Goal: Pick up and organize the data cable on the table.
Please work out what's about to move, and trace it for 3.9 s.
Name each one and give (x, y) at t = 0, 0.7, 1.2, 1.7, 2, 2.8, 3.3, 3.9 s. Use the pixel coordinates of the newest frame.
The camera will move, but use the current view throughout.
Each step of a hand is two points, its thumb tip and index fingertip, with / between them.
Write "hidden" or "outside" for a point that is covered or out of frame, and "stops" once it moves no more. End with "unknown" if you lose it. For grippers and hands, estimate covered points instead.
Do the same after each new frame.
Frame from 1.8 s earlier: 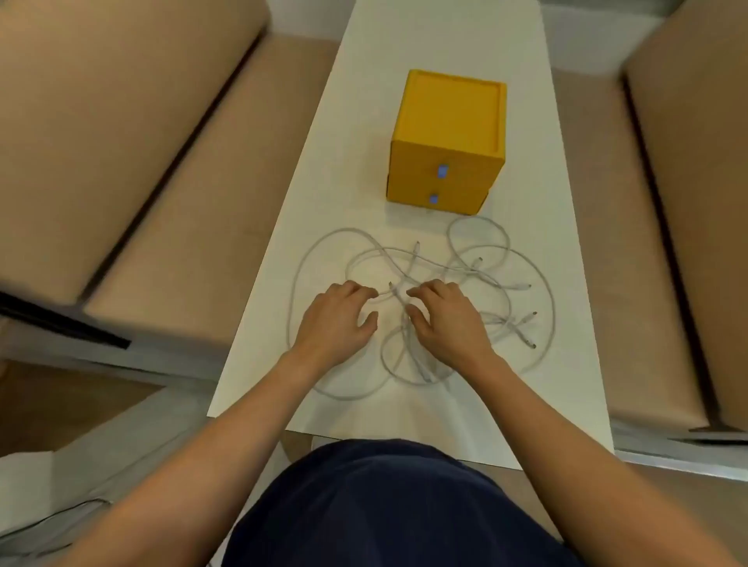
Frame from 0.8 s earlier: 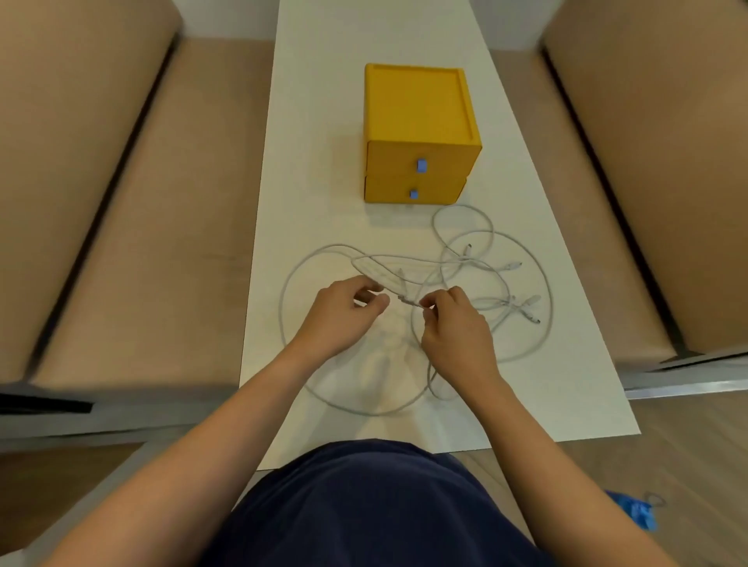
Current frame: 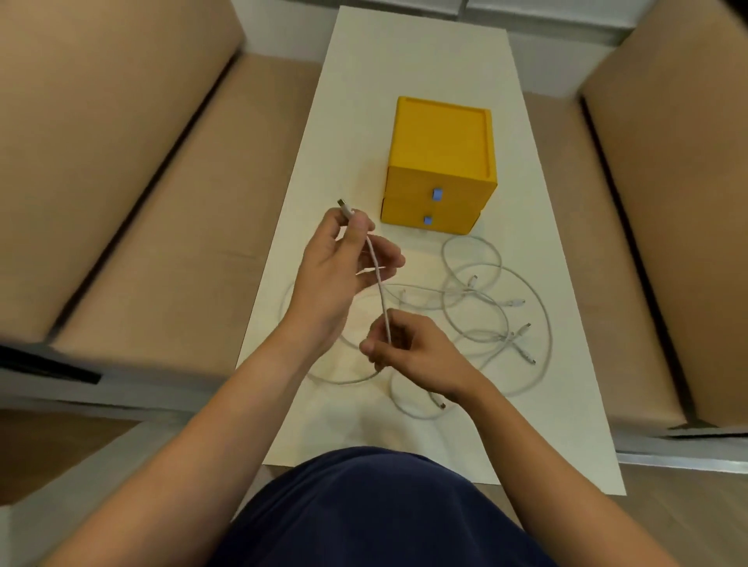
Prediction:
bunch of white data cables: (387, 316) (414, 301) (413, 302) (427, 281) (432, 289) (414, 296) (465, 281) (435, 299)
left hand: (359, 219)/(372, 234) (429, 250)/(422, 244) (410, 224)/(406, 257) (317, 183)/(321, 196) (257, 204)/(256, 222) (381, 182)/(357, 199) (312, 215)/(291, 251) (410, 196)/(405, 222)
right hand: (364, 340)/(373, 342) (436, 263)/(417, 234) (417, 254)/(417, 185) (402, 265)/(399, 280) (442, 211)/(433, 213) (394, 287)/(390, 286) (451, 190)/(448, 187) (411, 209)/(409, 198)

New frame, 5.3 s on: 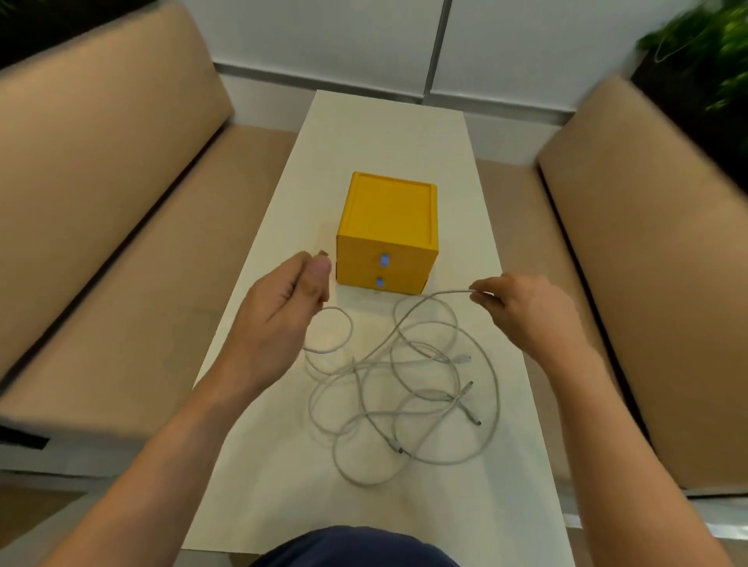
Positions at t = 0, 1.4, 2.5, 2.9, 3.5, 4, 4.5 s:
bunch of white data cables: (397, 357) (344, 370) (348, 380) (341, 389) (330, 384) (250, 396) (246, 395)
left hand: (322, 255)/(316, 302) (179, 217)/(219, 221) (230, 301)/(239, 324) (228, 317)/(238, 342) (238, 309)/(255, 330) (214, 286)/(253, 288) (195, 278)/(242, 270)
right hand: (476, 290)/(472, 284) (298, 335)/(303, 342) (371, 400)/(379, 378) (360, 405)/(365, 382) (399, 348)/(399, 349) (236, 315)/(244, 301) (222, 308)/(212, 285)

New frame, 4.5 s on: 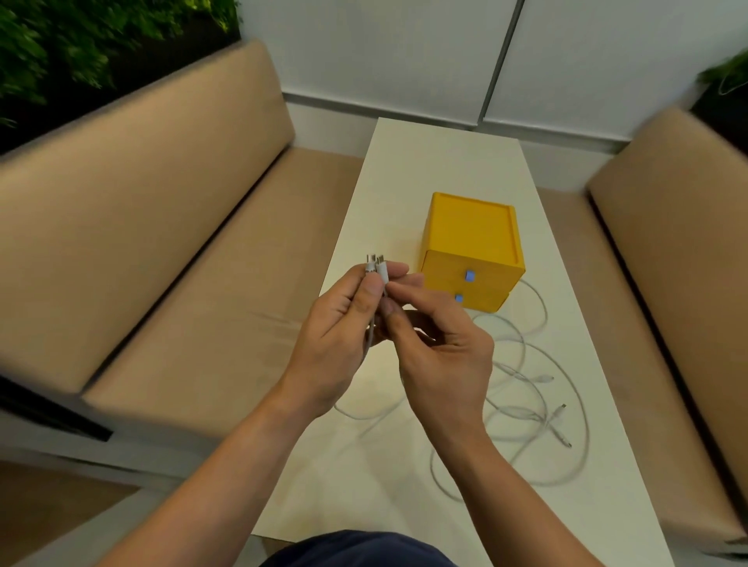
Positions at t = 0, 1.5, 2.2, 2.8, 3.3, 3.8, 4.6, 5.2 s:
bunch of white data cables: (415, 386) (483, 369) (508, 337) (512, 344) (521, 362) (528, 352) (517, 352) (500, 359)
left hand: (373, 276)/(405, 272) (458, 288)/(447, 324) (394, 263)/(347, 301) (468, 272)/(457, 285) (521, 299)/(508, 327) (493, 271)/(479, 302) (451, 258)/(451, 292) (452, 275)/(460, 310)
right hand: (391, 305)/(390, 283) (457, 318)/(470, 300) (524, 292)/(518, 301) (488, 320)/(477, 309) (507, 314)/(506, 290) (562, 282)/(557, 332) (577, 281)/(560, 267) (550, 301)/(548, 256)

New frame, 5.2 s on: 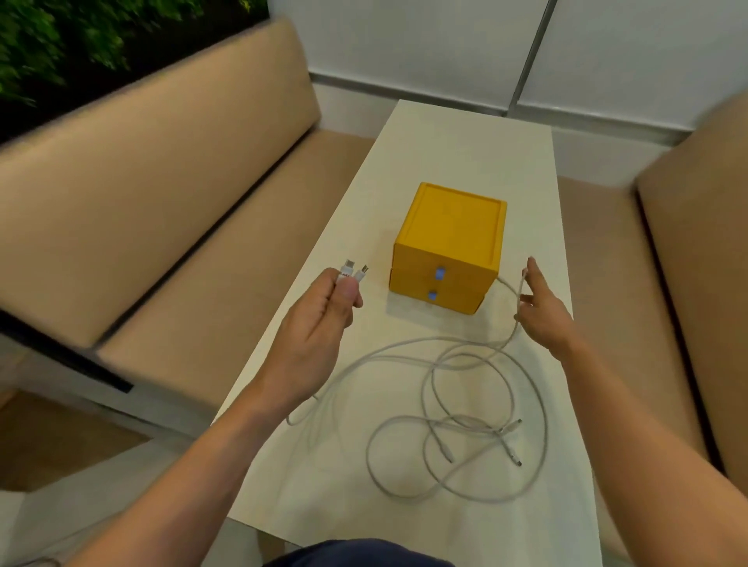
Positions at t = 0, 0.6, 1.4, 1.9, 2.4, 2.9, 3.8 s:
bunch of white data cables: (435, 365) (424, 377) (378, 385) (412, 380) (403, 378) (387, 364) (384, 353)
left hand: (348, 274)/(356, 311) (364, 281)/(383, 310) (339, 291)/(358, 327) (344, 303)/(351, 338) (342, 313)/(347, 346) (360, 313)/(350, 342) (338, 263)/(354, 285)
right hand: (524, 308)/(528, 259) (428, 274)/(413, 259) (338, 280)/(332, 282) (382, 432)/(390, 441) (372, 402)/(377, 398) (347, 359)/(360, 360) (332, 363)/(326, 374)

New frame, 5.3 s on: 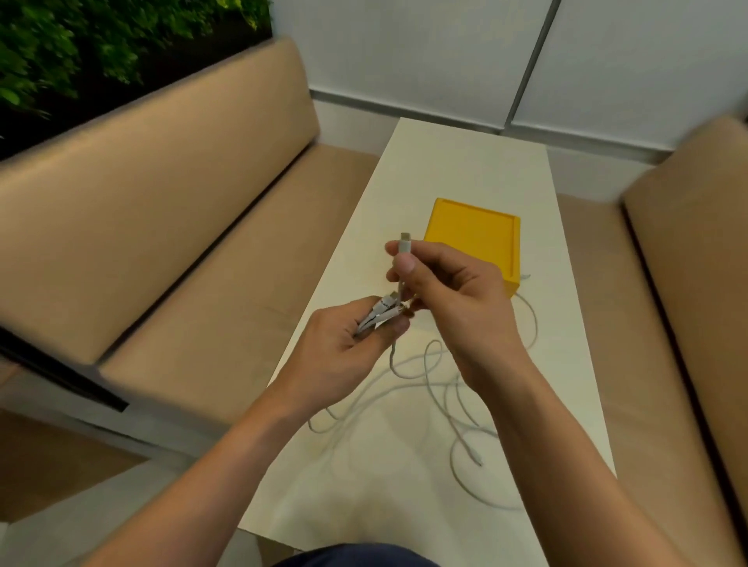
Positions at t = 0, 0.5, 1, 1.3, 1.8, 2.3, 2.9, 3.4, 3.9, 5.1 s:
bunch of white data cables: (409, 374) (343, 390) (327, 382) (341, 373) (335, 371) (330, 377) (372, 362) (414, 382) (432, 358) (466, 396)
left hand: (403, 314)/(399, 326) (324, 273)/(364, 285) (311, 272)/(356, 286) (318, 282)/(354, 305) (333, 292)/(348, 313) (252, 212)/(269, 244) (353, 314)/(342, 327) (412, 388)/(379, 394) (376, 367)/(339, 378) (395, 397)/(380, 407)
right hand: (406, 259)/(393, 248) (339, 298)/(339, 281) (327, 289)/(324, 274) (326, 285)/(332, 275) (315, 289)/(320, 261) (299, 405)/(313, 388) (375, 353)/(375, 358) (402, 387)/(404, 363) (478, 340)/(502, 370) (511, 440)/(519, 428)

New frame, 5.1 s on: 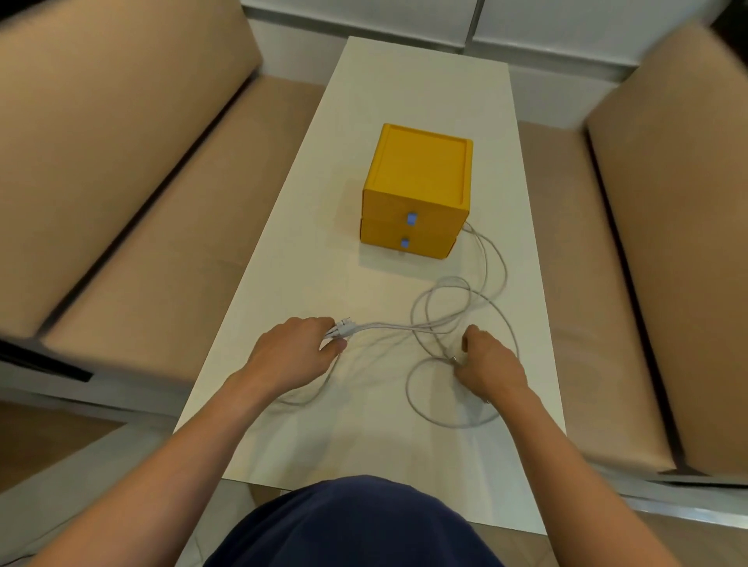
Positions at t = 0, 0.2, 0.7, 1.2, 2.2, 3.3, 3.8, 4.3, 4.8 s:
bunch of white data cables: (415, 327) (412, 338) (393, 349) (375, 338) (336, 355) (306, 307) (291, 275) (331, 255) (329, 242)
left hand: (340, 335)/(326, 346) (345, 325)/(327, 339) (334, 275)/(336, 307) (304, 231)/(325, 255) (282, 223)/(312, 235) (165, 123)/(210, 163) outside/(23, 110) (224, 167)/(243, 203) (324, 207)/(290, 235)
right hand: (462, 364)/(469, 353) (472, 381)/(473, 370) (413, 371)/(397, 359) (352, 238)/(344, 225) (295, 279)/(286, 238) (249, 337)/(277, 214) (369, 309)/(395, 322) (382, 218)/(399, 229) (356, 244)/(357, 201)

